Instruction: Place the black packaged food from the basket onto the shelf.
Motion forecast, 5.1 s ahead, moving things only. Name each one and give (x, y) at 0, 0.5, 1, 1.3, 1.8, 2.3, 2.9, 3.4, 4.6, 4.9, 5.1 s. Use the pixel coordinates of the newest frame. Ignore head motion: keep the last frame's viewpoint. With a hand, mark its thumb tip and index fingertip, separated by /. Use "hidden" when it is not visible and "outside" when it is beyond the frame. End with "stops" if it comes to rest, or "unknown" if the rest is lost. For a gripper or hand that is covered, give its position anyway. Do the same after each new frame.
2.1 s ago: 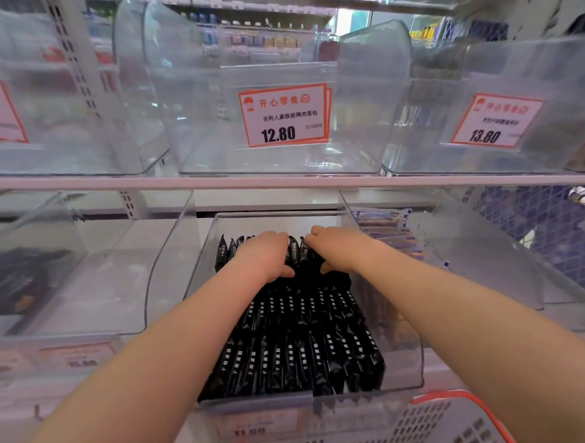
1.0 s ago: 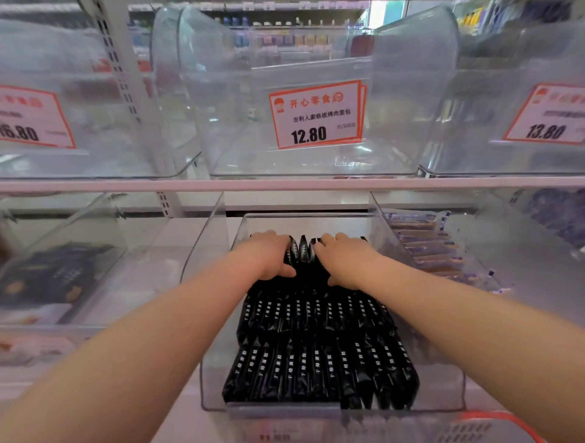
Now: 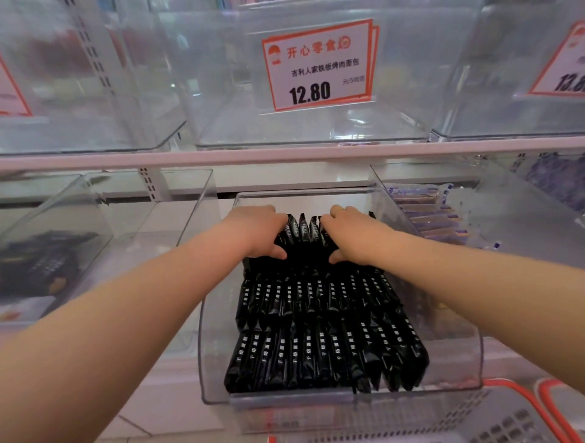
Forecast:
clear plastic bin of black snack packets: (322, 301) (322, 301) (322, 301) (322, 301) (322, 301) (322, 301) (325, 292) (314, 252) stops
left hand: (289, 254)/(279, 223) (331, 339)/(320, 319) (336, 365)/(322, 325) (321, 373)/(312, 334) (249, 386)/(275, 330) (279, 356)/(281, 322) (314, 344)/(316, 332) (309, 308)/(310, 299) (396, 269)/(396, 280) (355, 221)/(368, 200) (356, 223)/(358, 205)
right hand: (328, 259)/(327, 226) (346, 381)/(345, 338) (341, 366)/(343, 324) (405, 352)/(369, 310) (313, 382)/(298, 342) (310, 348)/(309, 334) (374, 347)/(394, 337) (365, 301)/(379, 299) (430, 270)/(439, 288) (418, 213)/(408, 217) (427, 214)/(417, 216)

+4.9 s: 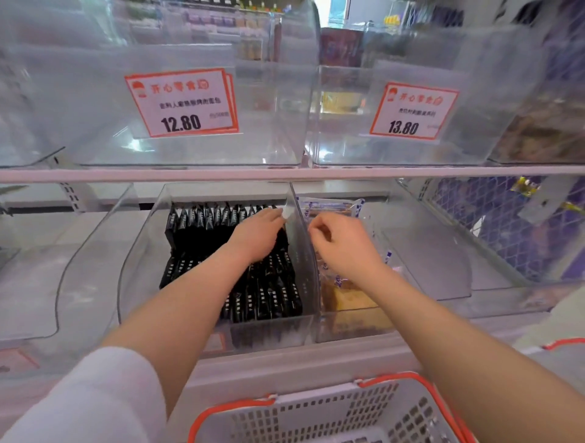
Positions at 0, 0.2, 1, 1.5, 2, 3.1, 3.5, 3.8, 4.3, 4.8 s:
left hand: (273, 232)/(287, 213) (276, 234)/(280, 217) (325, 249)/(325, 255) (335, 246)/(341, 246) (312, 205)/(314, 203) (313, 203)/(310, 200) (359, 278)/(340, 263) (324, 267)/(320, 262) (310, 302)/(301, 293) (306, 309)/(306, 303)
right hand: (313, 226)/(307, 230) (325, 227)/(318, 228) (398, 268)/(387, 268) (386, 269)/(390, 271) (369, 202)/(361, 201) (365, 206)/(366, 205) (379, 244)/(385, 255) (380, 263)/(389, 269) (339, 297)/(332, 295) (321, 302)/(320, 300)

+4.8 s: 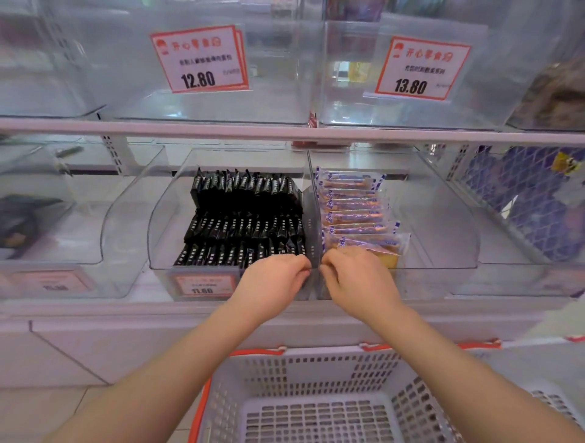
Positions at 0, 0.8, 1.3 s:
left hand: (308, 265)/(310, 261) (274, 200)/(266, 178) (270, 199)/(266, 178)
right hand: (322, 259)/(323, 259) (288, 191)/(289, 187) (288, 192)/(287, 186)

